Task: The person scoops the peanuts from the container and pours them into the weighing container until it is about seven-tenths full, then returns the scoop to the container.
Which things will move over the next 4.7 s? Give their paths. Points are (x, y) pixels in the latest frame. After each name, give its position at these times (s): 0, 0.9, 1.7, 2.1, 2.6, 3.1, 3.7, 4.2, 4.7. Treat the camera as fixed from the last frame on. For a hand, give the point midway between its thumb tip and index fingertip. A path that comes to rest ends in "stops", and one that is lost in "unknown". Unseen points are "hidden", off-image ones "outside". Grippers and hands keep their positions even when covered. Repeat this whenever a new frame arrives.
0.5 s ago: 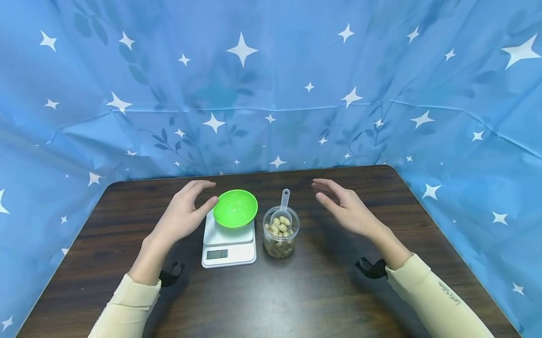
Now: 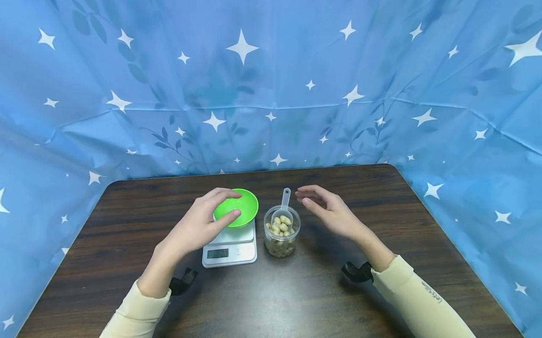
left hand: (245, 206) (285, 216) (290, 209) (292, 210) (293, 219) (290, 223) stops
right hand: (304, 196) (295, 197) (289, 195) (290, 197) (294, 197) (295, 198) (293, 198) (292, 203) (292, 209)

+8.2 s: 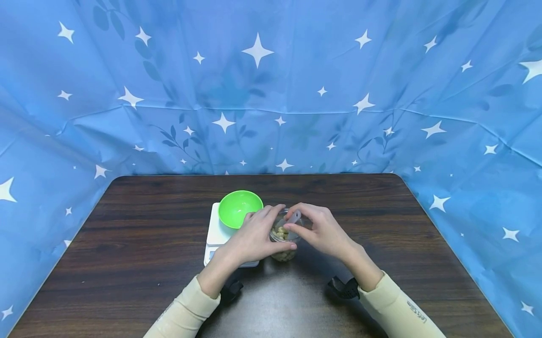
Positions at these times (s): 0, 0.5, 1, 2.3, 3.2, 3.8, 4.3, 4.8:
right hand: (290, 225) (288, 226) (288, 226) (293, 218) (303, 212) stops

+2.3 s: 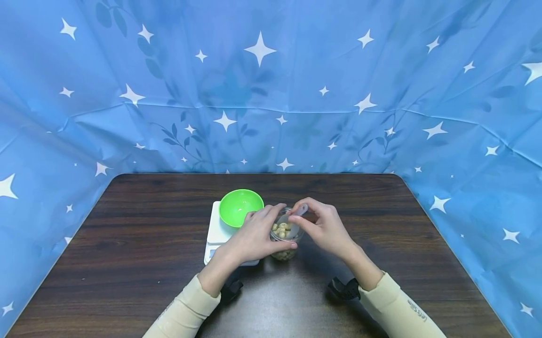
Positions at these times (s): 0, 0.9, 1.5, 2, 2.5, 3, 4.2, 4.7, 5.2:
right hand: (294, 217) (304, 212) stops

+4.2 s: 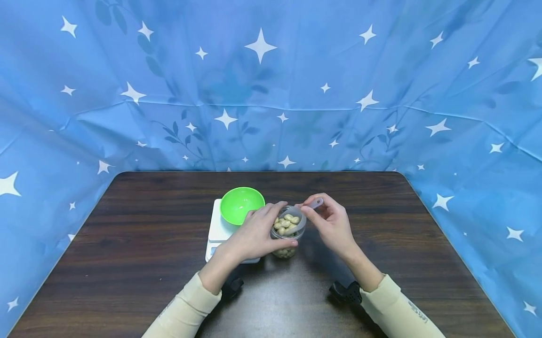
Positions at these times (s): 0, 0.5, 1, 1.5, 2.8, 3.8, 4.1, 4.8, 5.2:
translucent plastic scoop: (296, 215) (296, 215) (296, 215) (296, 216) (299, 208) (302, 203) (307, 203) (308, 193) (296, 187)
scoopful of peanuts: (286, 223) (286, 222) (287, 222) (286, 225) (288, 214) (293, 206) (296, 206) (296, 196) (284, 190)
left hand: (297, 223) (297, 223) (296, 223) (296, 224) (294, 222) (297, 209) (298, 210) (290, 202) (274, 202)

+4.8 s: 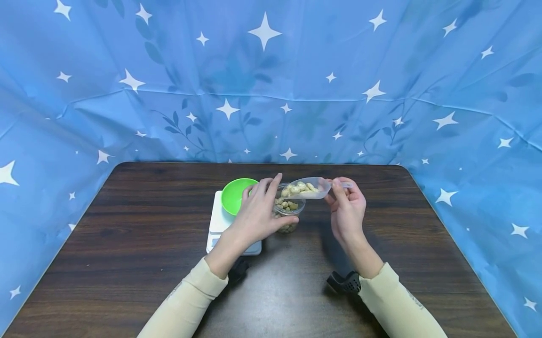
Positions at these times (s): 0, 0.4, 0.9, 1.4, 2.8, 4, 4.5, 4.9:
translucent plastic scoop: (312, 188) (299, 181) (280, 181) (288, 179) (307, 186) (305, 189) (297, 194) (291, 197)
scoopful of peanuts: (299, 190) (287, 183) (267, 188) hidden (240, 199) stops
left hand: (293, 196) (276, 196) (266, 197) (272, 198) (291, 199) stops
right hand: (338, 180) (324, 172) (297, 170) (305, 168) (325, 172) (319, 174) (300, 187) (295, 193)

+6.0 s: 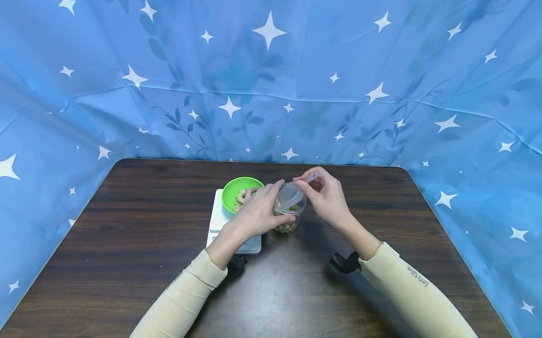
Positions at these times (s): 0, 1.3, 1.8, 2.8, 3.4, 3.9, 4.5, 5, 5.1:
translucent plastic scoop: (294, 194) (301, 188) (301, 188) (303, 189) stops
right hand: (303, 182) (316, 178) (318, 178) (322, 179) (324, 180) stops

